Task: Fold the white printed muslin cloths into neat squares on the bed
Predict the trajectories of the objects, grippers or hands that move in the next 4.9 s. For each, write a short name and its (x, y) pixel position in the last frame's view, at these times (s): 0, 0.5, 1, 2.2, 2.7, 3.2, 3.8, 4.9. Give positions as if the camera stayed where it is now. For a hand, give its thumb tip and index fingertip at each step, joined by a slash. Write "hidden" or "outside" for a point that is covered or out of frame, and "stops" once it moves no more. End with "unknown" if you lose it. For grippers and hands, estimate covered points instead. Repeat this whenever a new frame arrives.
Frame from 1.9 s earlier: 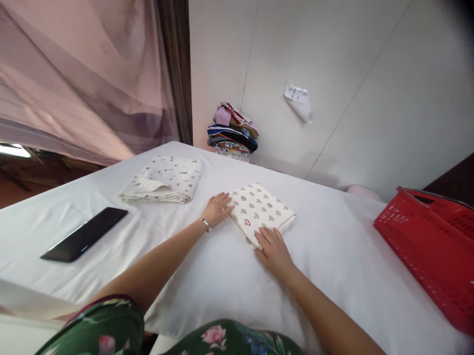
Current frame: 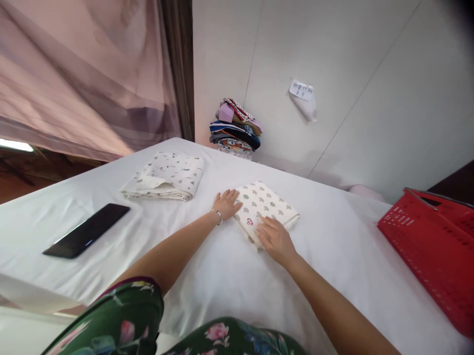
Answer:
white muslin cloth with tree print: (264, 211) (264, 211) (260, 216) (260, 214) (265, 221) stops
right hand: (259, 231)/(256, 227) (250, 230)/(251, 217) (266, 202)/(270, 195) (288, 213)/(290, 211) unknown

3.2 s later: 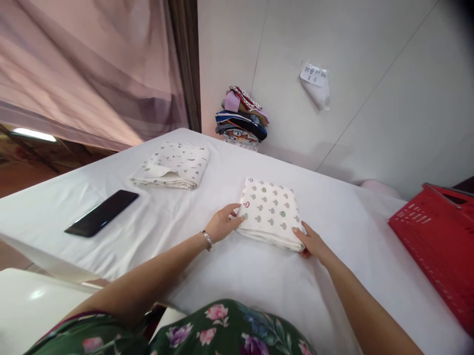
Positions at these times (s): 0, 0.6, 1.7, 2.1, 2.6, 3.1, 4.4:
left hand: (242, 218)/(240, 206) (237, 227)/(242, 220) (250, 220)/(247, 224) (249, 216)/(243, 224) (244, 216)/(247, 218) (242, 210)/(249, 211) (243, 211)/(250, 207)
right hand: (294, 228)/(303, 223) (279, 244)/(276, 230) (275, 228)/(271, 231) (266, 230)/(260, 225) (249, 226)/(247, 222) (248, 227)/(244, 228) (247, 227)/(241, 231)

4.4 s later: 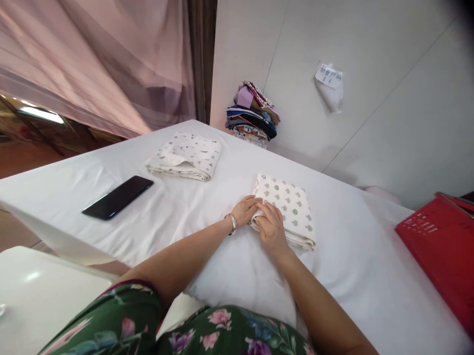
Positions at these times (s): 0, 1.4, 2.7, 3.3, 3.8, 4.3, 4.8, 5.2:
left hand: (257, 205)/(263, 202) (257, 205)/(264, 205) (261, 214)/(261, 209) (260, 217)/(257, 220) (268, 226)/(270, 225) (268, 223)/(269, 225) stops
right hand: (262, 221)/(255, 225) (262, 223)/(254, 223) (276, 231)/(275, 222) (277, 228)/(274, 222) (280, 223)/(275, 220) (282, 224)/(277, 218) (283, 229)/(277, 224) (292, 229)/(289, 229)

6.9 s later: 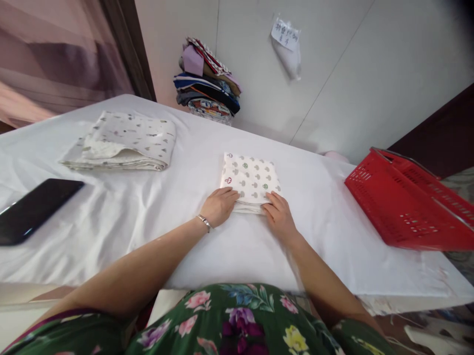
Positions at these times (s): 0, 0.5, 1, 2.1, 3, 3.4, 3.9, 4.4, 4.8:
left hand: (233, 201)/(241, 196) (237, 201)/(241, 199) (236, 202)/(242, 201) (237, 206)/(238, 211) (242, 217)/(246, 202) (242, 219)/(246, 202) (242, 220)/(246, 200) (237, 216)/(245, 201) (238, 212)/(244, 201)
right hand: (267, 209)/(262, 207) (263, 209)/(257, 211) (262, 211)/(256, 212) (257, 214)/(251, 205) (251, 199)/(244, 190) (236, 168)/(238, 159) (225, 165)/(226, 155) (242, 165)/(242, 157) (257, 166)/(258, 160)

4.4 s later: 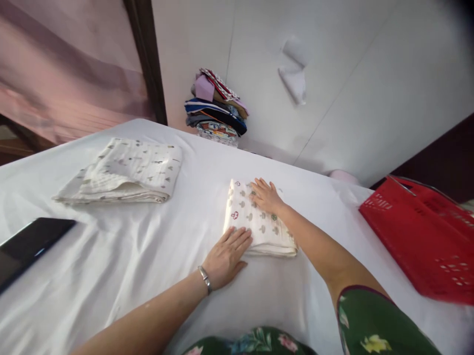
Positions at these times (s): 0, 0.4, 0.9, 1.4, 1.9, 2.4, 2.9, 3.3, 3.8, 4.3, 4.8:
white muslin cloth with tree print: (258, 218) (259, 215) (263, 215) (266, 217) stops
left hand: (245, 261)/(254, 241) (246, 255)/(253, 241) (249, 247)/(253, 240) (279, 244)/(278, 247) (296, 245)/(294, 244) (297, 250)/(296, 252) (298, 249)/(297, 250) (296, 245)/(295, 247) (294, 256)/(292, 253) (294, 253)/(294, 245) (296, 251)/(298, 244)
right hand: (251, 195)/(251, 184) (267, 195)/(267, 187) (293, 241)/(289, 235) (300, 248)/(294, 241) (305, 246)/(299, 242) (306, 248)/(298, 243) (301, 252)/(296, 241) (300, 249)/(296, 239) (305, 250)/(297, 238) stops

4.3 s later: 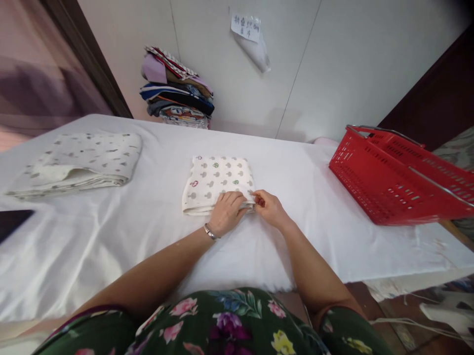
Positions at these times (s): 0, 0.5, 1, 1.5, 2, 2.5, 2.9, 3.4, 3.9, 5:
left hand: (246, 207)/(248, 201) (249, 205)/(252, 200) (249, 203)/(250, 203) (246, 204)/(251, 203) (237, 202)/(241, 202) (221, 201)/(226, 201) (208, 206)/(217, 204) (222, 207)/(225, 200) (219, 207)/(223, 206) (211, 202)/(205, 211)
right hand: (258, 206)/(251, 197) (257, 206)/(250, 197) (255, 208)/(249, 194) (257, 208)/(250, 193) (253, 208)/(247, 198) (256, 207)/(250, 206) (255, 208)/(250, 208) (248, 207)/(242, 204) (251, 207)/(244, 207) (244, 212)/(243, 215)

